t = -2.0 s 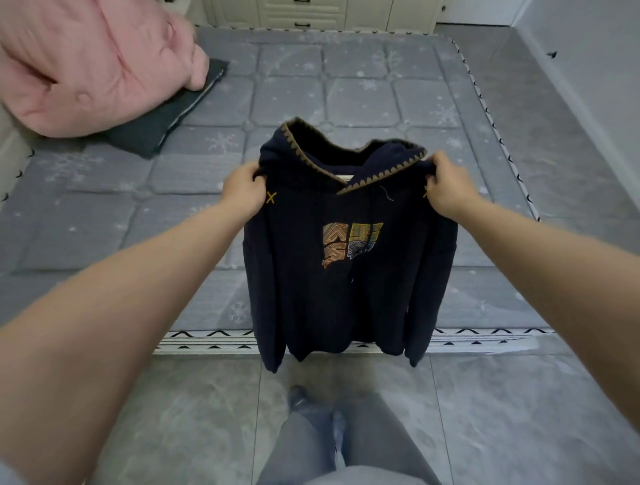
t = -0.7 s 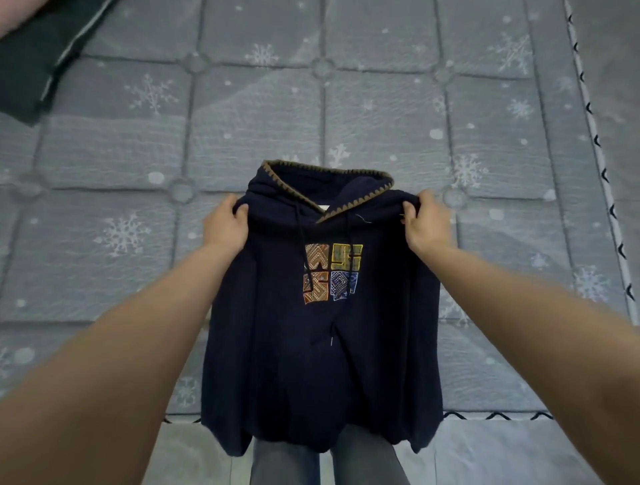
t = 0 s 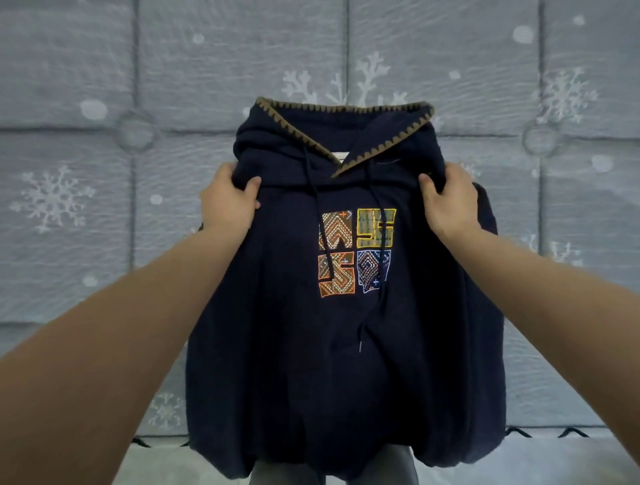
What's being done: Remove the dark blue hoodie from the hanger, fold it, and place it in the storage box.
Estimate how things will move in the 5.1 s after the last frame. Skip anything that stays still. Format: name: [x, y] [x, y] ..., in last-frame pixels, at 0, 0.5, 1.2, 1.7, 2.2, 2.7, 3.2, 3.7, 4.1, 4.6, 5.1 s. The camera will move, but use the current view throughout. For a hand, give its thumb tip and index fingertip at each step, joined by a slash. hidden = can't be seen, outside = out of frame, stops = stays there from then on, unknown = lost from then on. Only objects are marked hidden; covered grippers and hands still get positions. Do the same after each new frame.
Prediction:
dark blue hoodie: [345, 300] [344, 274] [342, 214] [339, 191] [339, 218] [339, 236] [339, 236] [302, 247] [262, 257] [240, 243] [173, 232]
left hand: [253, 175]/[246, 178] [233, 104]/[235, 106] [251, 56]/[242, 67] [305, 104]/[263, 55] [324, 222]/[314, 183] [306, 294]/[301, 265] [225, 298]/[194, 260] [142, 297]/[153, 296] outside/[21, 270] outside outside
right hand: [426, 174]/[430, 176] [451, 100]/[439, 103] [432, 62]/[434, 66] [374, 124]/[399, 81] [360, 239]/[371, 206] [356, 326]/[353, 286] [284, 298]/[265, 292] [170, 316]/[179, 300] [138, 309]/[144, 294] [107, 279]/[115, 275] outside/[25, 232]

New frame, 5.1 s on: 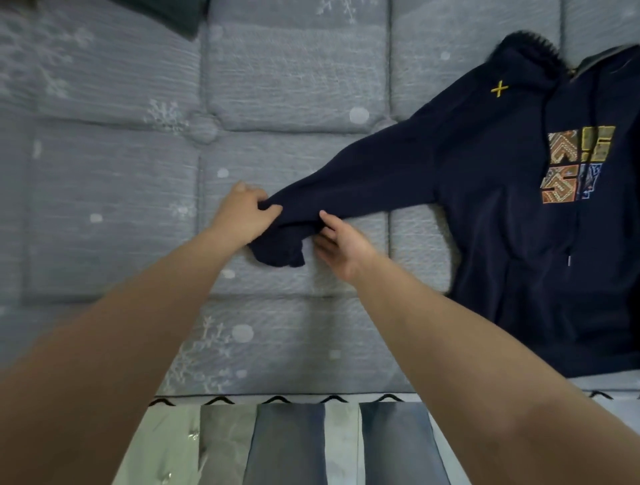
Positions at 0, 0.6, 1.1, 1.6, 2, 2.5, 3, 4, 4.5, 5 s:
dark blue hoodie: [535, 218] [474, 209] [485, 208] [526, 212] [573, 229] [602, 233] [634, 232] [550, 211] [556, 212] [583, 221]
left hand: [276, 204]/[268, 213] [229, 211]/[222, 216] [225, 203]/[225, 228] [241, 175]/[262, 211] [278, 183]/[308, 198] [344, 169]/[372, 152] [457, 144]/[453, 143] [545, 142]/[549, 112] [511, 240]/[509, 203] [479, 320]/[461, 293]
right hand: [316, 211]/[315, 218] [254, 241]/[249, 250] [278, 226]/[286, 215] [187, 248]/[258, 184] [310, 217]/[316, 176] [415, 202]/[399, 190] outside/[612, 195] outside [558, 255]/[581, 226] [522, 363]/[528, 329]

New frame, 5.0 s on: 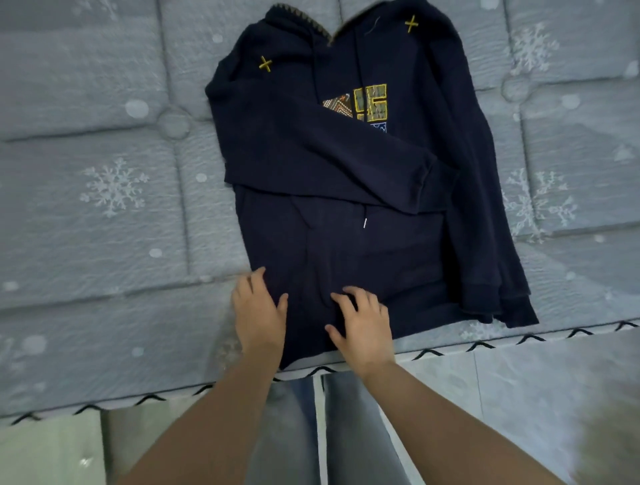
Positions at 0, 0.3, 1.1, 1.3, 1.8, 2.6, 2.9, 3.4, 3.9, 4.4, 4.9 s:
dark blue hoodie: [358, 180] [358, 185] [352, 194] [354, 197] [379, 195] [391, 188] [388, 188] [425, 183] [403, 191] [399, 199] [382, 196]
left hand: [285, 295]/[263, 271] [256, 311]/[257, 322] [327, 360]/[317, 342] [342, 331]/[339, 336] [445, 284]/[441, 279] [499, 265]/[463, 257] [474, 264]/[461, 260] [515, 259]/[515, 263] [490, 277]/[475, 282] [487, 282]/[480, 289] [522, 307]/[508, 281]
right hand: [329, 332]/[336, 297] [345, 324]/[344, 318] [353, 329]/[348, 326] [358, 331]/[352, 328] [462, 300]/[460, 273] [491, 268]/[497, 263] [511, 251]/[506, 251] outside [515, 252]/[502, 241] [503, 282]/[523, 292] [535, 291]/[530, 287]

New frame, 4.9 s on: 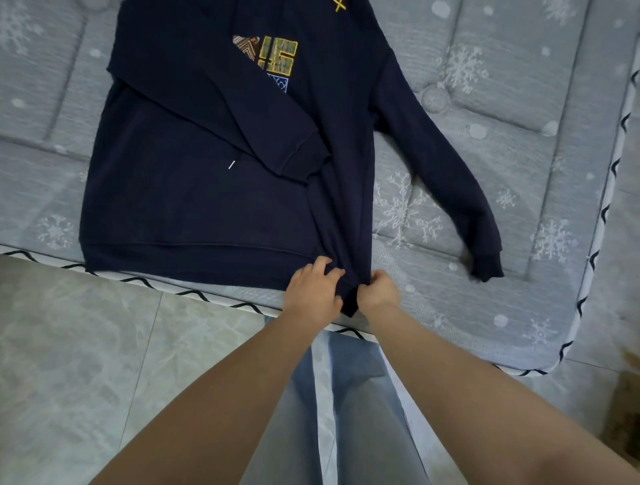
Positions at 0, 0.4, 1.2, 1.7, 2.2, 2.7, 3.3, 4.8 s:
dark blue hoodie: [245, 130] [251, 130] [256, 133] [265, 131] [284, 131] [325, 127] [322, 118] [381, 123]
left hand: [338, 289]/[342, 263] [372, 250]/[357, 240] [391, 232]/[384, 234] [393, 228]/[395, 197] [440, 159]/[433, 157] [479, 120]/[467, 129] [441, 121]/[438, 125] [522, 138]/[518, 133]
right hand: [365, 285]/[366, 282] [358, 169]/[366, 171] [407, 96]/[421, 104] [419, 124]/[424, 125] [483, 220]/[511, 220] [574, 183]/[577, 195] [499, 173]/[494, 172] [568, 175]/[553, 176]

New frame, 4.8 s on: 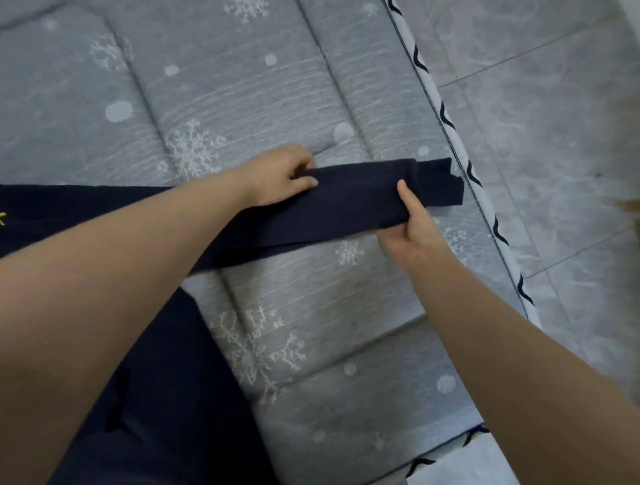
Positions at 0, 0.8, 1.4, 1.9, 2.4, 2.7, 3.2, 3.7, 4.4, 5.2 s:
dark blue hoodie: [110, 335] [101, 328] outside outside outside outside outside [5, 402] [8, 398] outside
left hand: [311, 182]/[303, 179] [385, 238]/[392, 200] [216, 242]/[259, 227] outside/[41, 358] outside outside outside outside outside outside
right hand: [391, 183]/[385, 181] [424, 185]/[414, 190] [281, 200]/[278, 225] [19, 452]/outside outside outside [4, 398]/outside [75, 270]/[102, 246] [74, 256]/[92, 237] [47, 416]/[117, 369]

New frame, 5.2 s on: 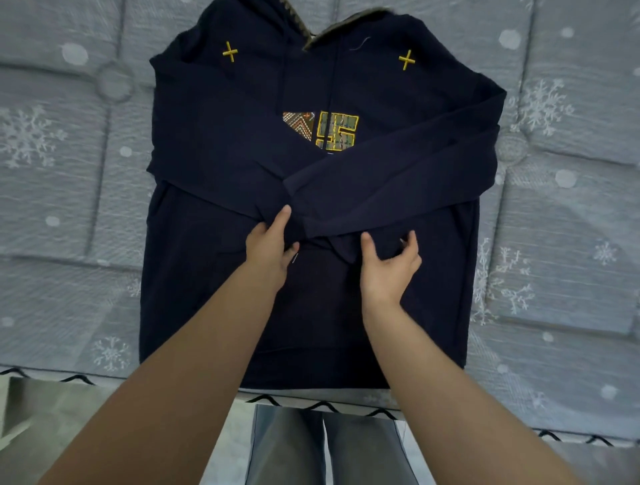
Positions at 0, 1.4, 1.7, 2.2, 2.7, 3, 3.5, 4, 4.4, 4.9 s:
dark blue hoodie: [315, 200] [315, 203] [317, 206] [306, 217] [298, 218] [303, 209] [305, 195] [308, 197] [307, 193] [295, 171]
left hand: [288, 205]/[285, 213] [316, 248]/[310, 204] [320, 243]/[316, 206] [227, 200]/[232, 160] [210, 173]/[206, 144] [262, 130]/[248, 133] [273, 11]/outside outside/[224, 27] outside/[252, 2] outside
right hand: [366, 232]/[410, 231] [317, 232]/[333, 194] [318, 236]/[331, 196] [313, 232]/[323, 192] [269, 215]/[277, 174] [317, 136]/[320, 118] [386, 17]/[410, 7] [398, 19]/[380, 62] [396, 41]/[388, 39] outside/[361, 18]

